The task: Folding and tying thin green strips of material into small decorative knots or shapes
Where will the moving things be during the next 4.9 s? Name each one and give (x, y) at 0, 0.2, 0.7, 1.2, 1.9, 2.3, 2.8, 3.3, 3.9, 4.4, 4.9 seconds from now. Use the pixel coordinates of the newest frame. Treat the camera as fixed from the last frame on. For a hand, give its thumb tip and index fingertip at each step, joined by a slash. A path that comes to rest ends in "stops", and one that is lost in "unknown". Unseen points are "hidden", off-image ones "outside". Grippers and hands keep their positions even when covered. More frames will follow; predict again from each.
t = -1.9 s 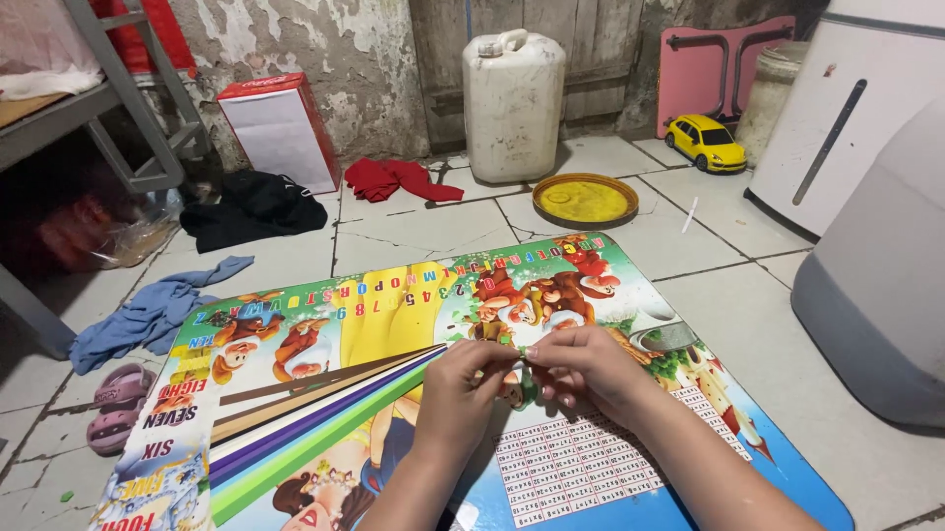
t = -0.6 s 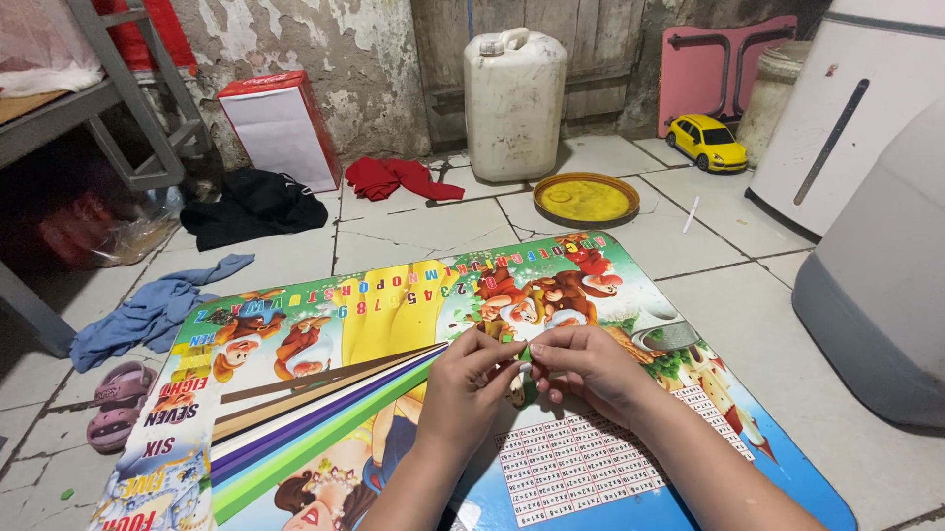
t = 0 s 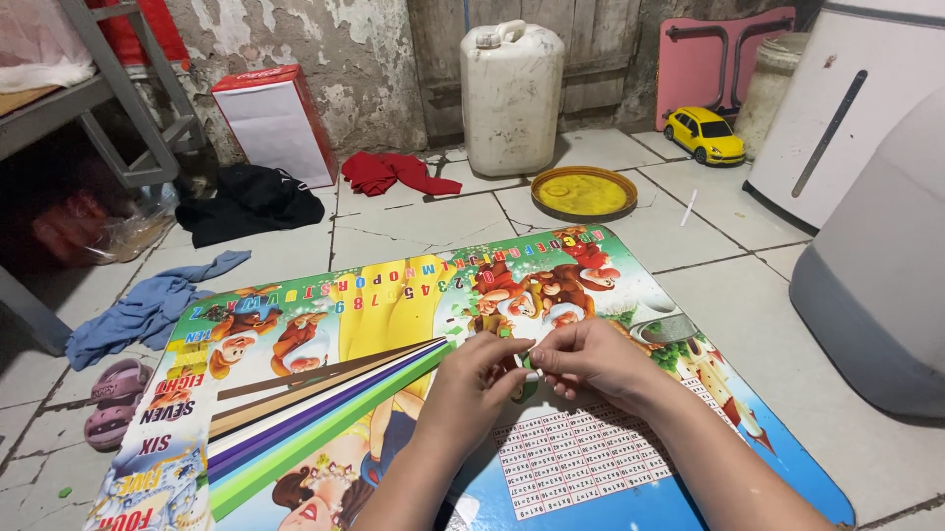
small folded green paper knot: (527, 357) (528, 365) (517, 358) (518, 353) (518, 358) (520, 359) (521, 359) (521, 360) (520, 364) (513, 353) (509, 347)
left hand: (522, 374)/(528, 352) (525, 381)/(528, 367) (520, 374)/(513, 361) (504, 359)/(515, 352) (507, 366)/(510, 352) (509, 367)/(510, 355) (509, 367)/(509, 356) (512, 367)/(512, 357) (507, 370)/(512, 364) (499, 359)/(512, 349) (502, 356)/(503, 341)
right hand: (535, 360)/(537, 370) (533, 366)/(540, 376) (528, 364)/(526, 360) (532, 356)/(527, 350) (527, 359)/(527, 347) (528, 361)/(528, 349) (529, 364)/(530, 352) (529, 365)/(530, 353) (531, 366)/(528, 362) (524, 357)/(520, 353) (523, 356)/(520, 346)

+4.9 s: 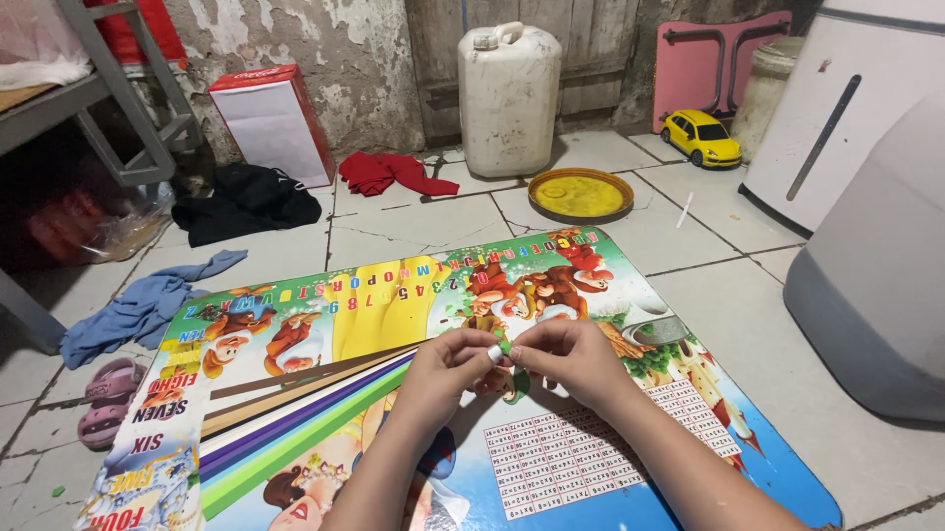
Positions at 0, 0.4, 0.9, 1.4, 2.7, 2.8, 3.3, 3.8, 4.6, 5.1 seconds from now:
small folded green paper knot: (503, 348) (501, 356) (498, 351) (497, 350) (506, 349) (505, 352) (483, 428) hidden hidden hidden
bundle of multicolored paper strips: (294, 417) (294, 417) (294, 417) (294, 417) (294, 417) (294, 417) (294, 417) (294, 417) (439, 419) (437, 425)
left hand: (496, 358)/(497, 342) (489, 359)/(495, 356) (488, 350)/(498, 349) (488, 346)/(496, 345) (490, 345)/(502, 342) (491, 351)/(501, 349) (465, 427)/(473, 423) (455, 430)/(453, 393) (504, 354)/(473, 337) (495, 363)/(474, 338)
right hand: (518, 357)/(515, 347) (515, 363)/(511, 360) (513, 357)/(509, 358) (511, 357)/(507, 357) (518, 359)/(517, 359) (518, 360)/(515, 360) (512, 345)/(502, 333) (515, 342)/(504, 340) (494, 337)/(494, 340) (501, 340)/(502, 344)

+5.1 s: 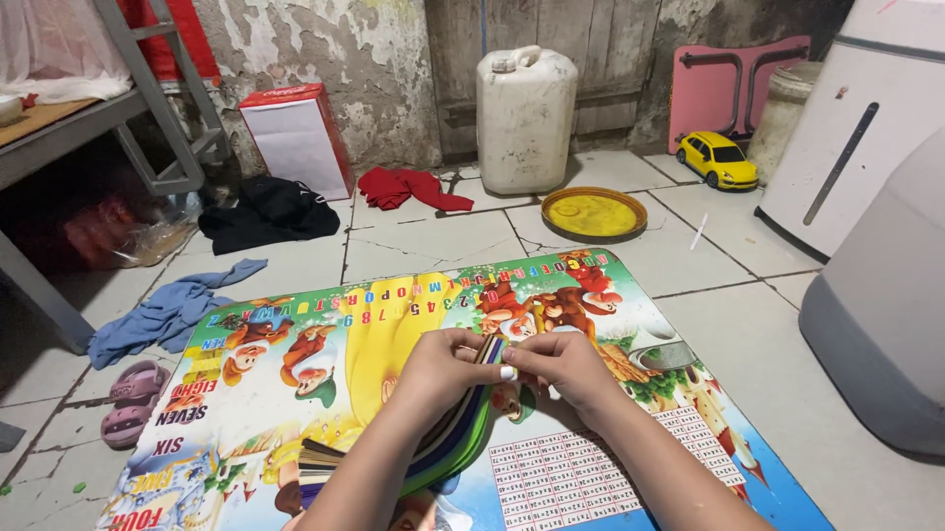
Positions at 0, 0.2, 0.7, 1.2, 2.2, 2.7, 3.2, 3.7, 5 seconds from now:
bundle of multicolored paper strips: (443, 437) (438, 443) (384, 455) (372, 459) (377, 470) (332, 459) (292, 462) (289, 455) (289, 451)
long green paper strip: hidden hidden (561, 440) (575, 458) (598, 442) (597, 446) (607, 456) (603, 459) (531, 444)
left hand: (501, 377)/(482, 352) (495, 383)/(475, 359) (468, 384)/(466, 369) (509, 421)/(487, 378) (487, 400)/(474, 388) (423, 411)/(425, 389) (392, 488)/(387, 373) (413, 451)/(412, 391) (490, 362)/(487, 360)
right hand: (508, 354)/(509, 359) (504, 366)/(507, 367) (506, 397)/(502, 392) (505, 395)/(508, 396) (510, 384)/(498, 372) (508, 390)/(505, 394) (509, 361)/(500, 375) (513, 350)/(506, 351) (520, 360)/(512, 348)

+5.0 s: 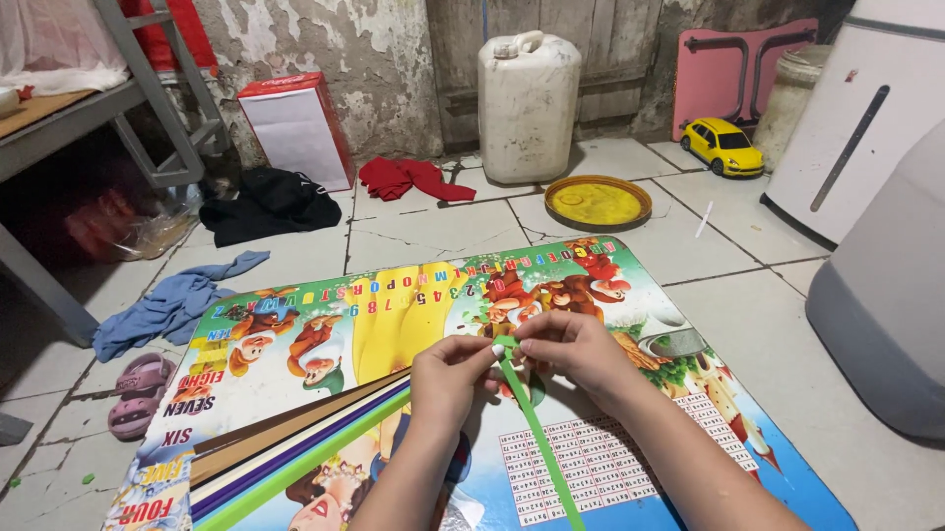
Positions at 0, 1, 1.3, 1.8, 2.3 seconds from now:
long green paper strip: (537, 432) (547, 422) (507, 354) (518, 361) (511, 346)
left hand: (495, 351)/(493, 349) (504, 354)/(502, 353) (497, 346)/(498, 349) (504, 345)/(498, 338) (506, 346)/(498, 331)
right hand: (527, 348)/(517, 337) (518, 355)/(501, 330) (510, 369)/(509, 342) (510, 360)/(504, 351) (517, 344)/(515, 335)

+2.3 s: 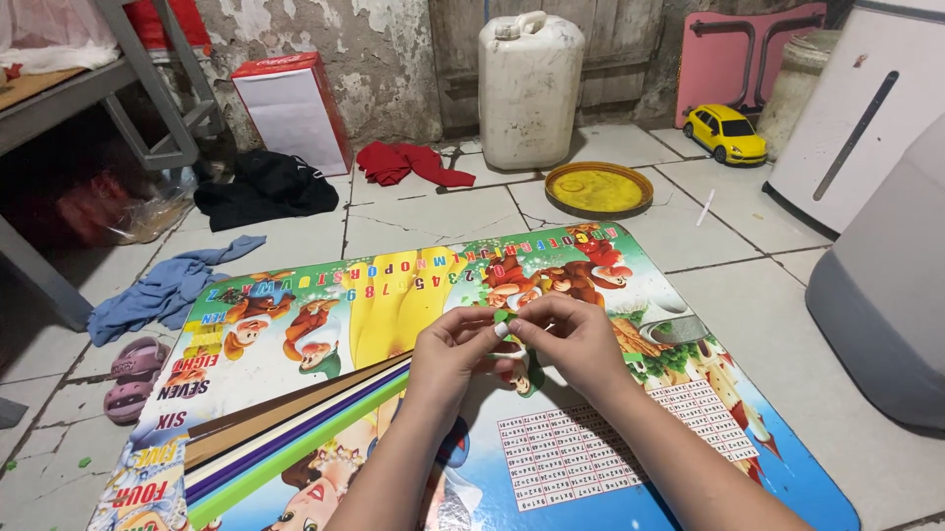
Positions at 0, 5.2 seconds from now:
long green paper strip: (511, 330) (516, 419)
right hand: (517, 328)/(515, 319) (705, 506)/(690, 479)

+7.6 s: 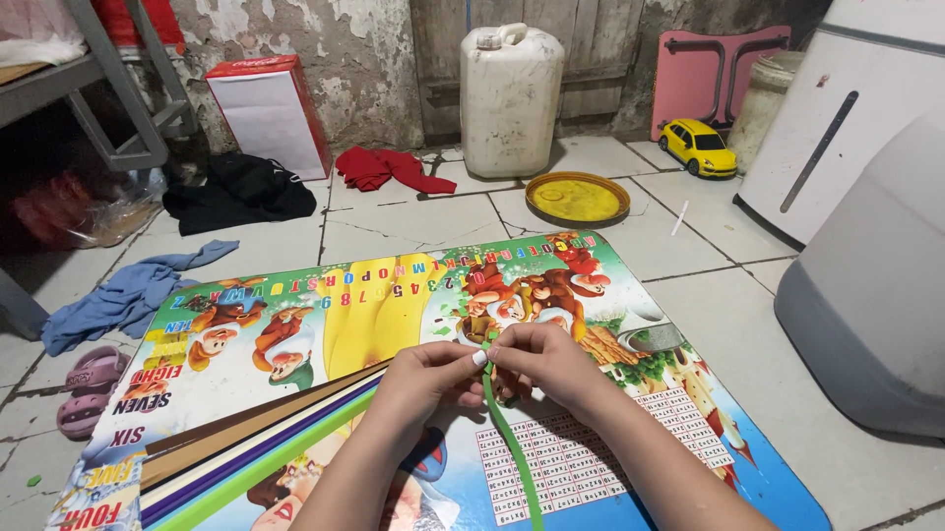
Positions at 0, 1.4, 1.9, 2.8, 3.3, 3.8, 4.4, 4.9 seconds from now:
long green paper strip: (511, 440) (518, 445) (526, 445) (535, 440) (541, 434) stops
left hand: (477, 360)/(485, 361) (484, 347)/(479, 336) (484, 349)/(481, 345) (478, 344)/(471, 323) (492, 350)/(484, 329) (484, 356)/(480, 347) (486, 356)/(482, 344) (484, 351)/(478, 340)
right hand: (493, 355)/(492, 364) (491, 354)/(490, 347) (495, 355)/(493, 345) (488, 369)/(486, 344) (498, 355)/(499, 347) (493, 364)/(493, 353) (499, 349)/(498, 337) (495, 356)/(493, 321)

